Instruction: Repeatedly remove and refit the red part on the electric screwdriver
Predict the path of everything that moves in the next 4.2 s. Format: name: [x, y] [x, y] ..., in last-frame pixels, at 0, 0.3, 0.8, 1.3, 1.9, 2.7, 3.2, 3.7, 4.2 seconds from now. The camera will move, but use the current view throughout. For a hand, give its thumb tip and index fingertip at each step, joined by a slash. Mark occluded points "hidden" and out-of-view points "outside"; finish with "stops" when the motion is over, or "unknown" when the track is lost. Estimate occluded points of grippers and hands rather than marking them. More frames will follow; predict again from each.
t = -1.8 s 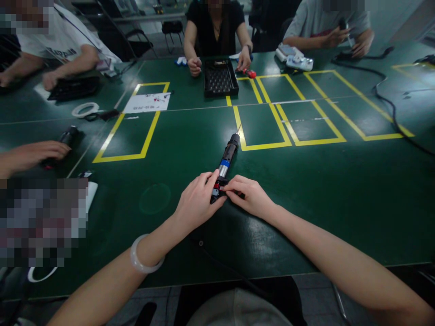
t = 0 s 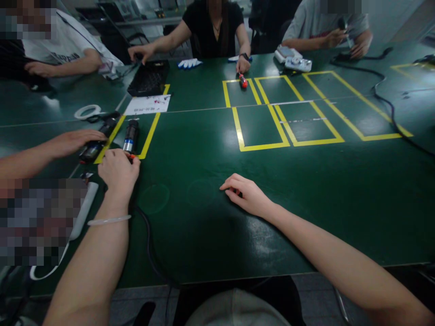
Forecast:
black electric screwdriver: [130, 143] [131, 143] [131, 143] [131, 143] [131, 143] [140, 147] [196, 157] [220, 169] [221, 168]
small red switch part: [132, 157] [134, 152] [212, 186] [217, 187] [222, 192] [221, 192] [222, 187] stops
left hand: [138, 157]/[126, 155] [142, 154]/[136, 152] [212, 190]/[214, 184] [215, 192]/[217, 186] [187, 170]/[185, 156] [153, 165]/[136, 157] [202, 183]/[194, 161] [220, 200]/[218, 175] [222, 197]/[219, 173]

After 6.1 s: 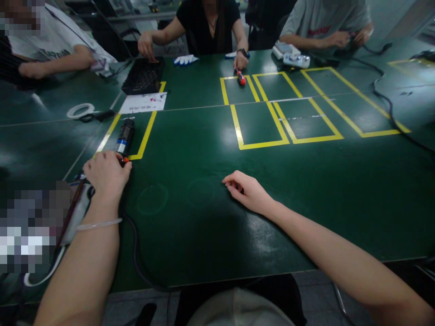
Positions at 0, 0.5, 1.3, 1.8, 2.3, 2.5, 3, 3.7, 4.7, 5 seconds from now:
black electric screwdriver: [123, 143] [122, 144] [122, 144] [122, 144] [122, 144] [119, 144] [145, 145] [218, 164] stops
small red switch part: [125, 160] [177, 164] [216, 191] [219, 197] [221, 192] [222, 191] [222, 187] [225, 187] [218, 187] [213, 188]
left hand: [132, 159]/[120, 159] [176, 165]/[177, 162] [214, 196]/[217, 188] [216, 200]/[216, 195] [140, 160]/[120, 150] [133, 163]/[115, 156] [156, 167]/[140, 155] [217, 197]/[215, 171] [217, 192]/[212, 169] [214, 189]/[209, 169]
right hand: [230, 188]/[223, 186] [229, 189]/[222, 187] [222, 195]/[221, 193] [220, 199]/[221, 195] [223, 194]/[224, 191] [223, 194]/[225, 190] [224, 191]/[227, 188] [229, 192]/[230, 191] [227, 191]/[224, 188] [225, 198]/[219, 192]

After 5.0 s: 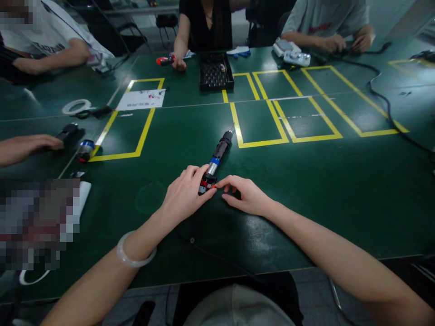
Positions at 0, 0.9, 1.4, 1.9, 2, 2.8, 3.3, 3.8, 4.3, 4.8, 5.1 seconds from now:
black electric screwdriver: [215, 165] [120, 141] [114, 143] [115, 144] [115, 144] [115, 144] [115, 144] [114, 144] [119, 146] [174, 151] [202, 159]
small red switch part: [212, 187] [122, 158] [119, 158] [172, 163] [193, 172] [218, 193] [219, 194] [221, 191] [221, 189] [223, 185] [223, 185]
left hand: [213, 187]/[209, 168] [133, 157]/[114, 152] [163, 162]/[153, 156] [173, 165]/[175, 162] [193, 175]/[195, 170] [216, 197]/[218, 190] [211, 190]/[211, 188] [131, 160]/[111, 153] [134, 163]/[114, 158] [181, 173]/[171, 154] [206, 187]/[202, 162]
right hand: [224, 197]/[218, 190] [225, 194]/[220, 191] [225, 194]/[220, 191] [225, 193]/[221, 192] [224, 192]/[221, 191] [220, 192]/[222, 192] [220, 197]/[223, 193] [222, 194]/[225, 189] [223, 193]/[226, 188] [223, 188]/[228, 184] [225, 189]/[229, 186]

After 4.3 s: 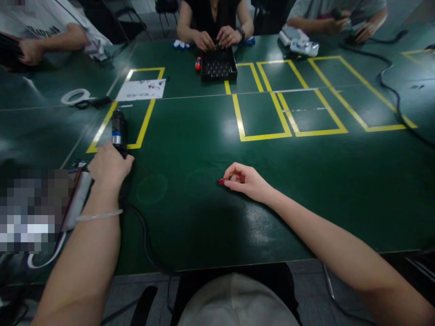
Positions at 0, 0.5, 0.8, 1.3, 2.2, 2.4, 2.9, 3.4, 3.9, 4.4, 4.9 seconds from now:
black electric screwdriver: [118, 136] [174, 142] [203, 150] [212, 154] [216, 155] [216, 155] [179, 140] [129, 133] stops
small red switch part: [222, 181] [223, 177] [224, 177] [222, 181] [214, 177] [214, 178] [178, 157] [134, 149] [133, 147] [206, 170] [219, 179]
left hand: [134, 154]/[114, 149] [182, 165]/[172, 146] [207, 179]/[203, 154] [214, 185]/[213, 159] [216, 180]/[212, 158] [215, 179]/[211, 157] [183, 159]/[173, 143] [142, 149]/[124, 140] [137, 148]/[126, 146] [208, 176]/[206, 167] [217, 185]/[221, 174]

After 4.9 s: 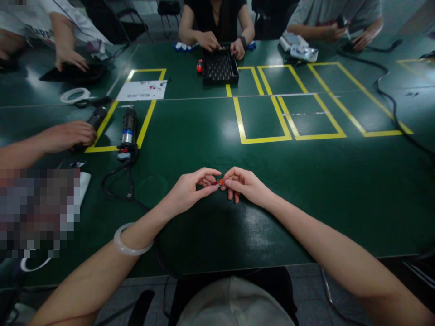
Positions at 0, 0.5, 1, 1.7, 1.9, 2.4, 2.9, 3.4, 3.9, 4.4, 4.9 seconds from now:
black electric screwdriver: [128, 133] [128, 133] [126, 134] [155, 140] [189, 147] [224, 163] [223, 163] [222, 165] [180, 148] [126, 137] [124, 136]
small red switch part: [220, 182] [221, 185] [226, 178] [225, 178] [224, 180] [226, 186] [220, 186] [218, 188] [179, 166] [129, 155] [131, 156]
left hand: [218, 188]/[222, 177] [211, 181]/[215, 171] [142, 153]/[125, 144] [168, 162]/[152, 146] [190, 170]/[181, 149] [219, 194]/[218, 166] [220, 193]/[219, 167] [219, 191]/[217, 167] [182, 168]/[174, 148] [139, 154]/[122, 142] [141, 157]/[127, 154]
right hand: [222, 184]/[225, 183] [223, 189]/[225, 183] [229, 184]/[225, 175] [228, 184]/[227, 177] [228, 184]/[227, 179] [231, 190]/[232, 189] [226, 188]/[223, 189] stops

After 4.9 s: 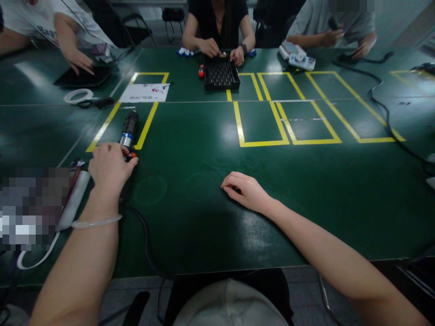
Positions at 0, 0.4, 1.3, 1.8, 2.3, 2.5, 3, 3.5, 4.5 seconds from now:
black electric screwdriver: [127, 137] [126, 137] [127, 138] [127, 138] [127, 138] [127, 138] [127, 137] [167, 143] [219, 164]
small red switch part: [132, 156] [127, 154] [215, 184] [220, 189] [222, 185] [223, 184] [223, 182] [223, 181] [218, 185]
left hand: [142, 157]/[128, 154] [135, 153]/[123, 155] [213, 189]/[214, 180] [217, 191]/[219, 185] [195, 172]/[197, 165] [154, 156]/[140, 143] [137, 159]/[121, 152] [174, 167]/[162, 149] [215, 195]/[216, 170]
right hand: [226, 189]/[222, 191] [225, 189]/[222, 192] [224, 188]/[220, 190] [221, 187]/[222, 189] [223, 190]/[221, 182] [227, 188]/[221, 180] [227, 187]/[223, 182] [226, 186]/[225, 182] [224, 190]/[221, 191]

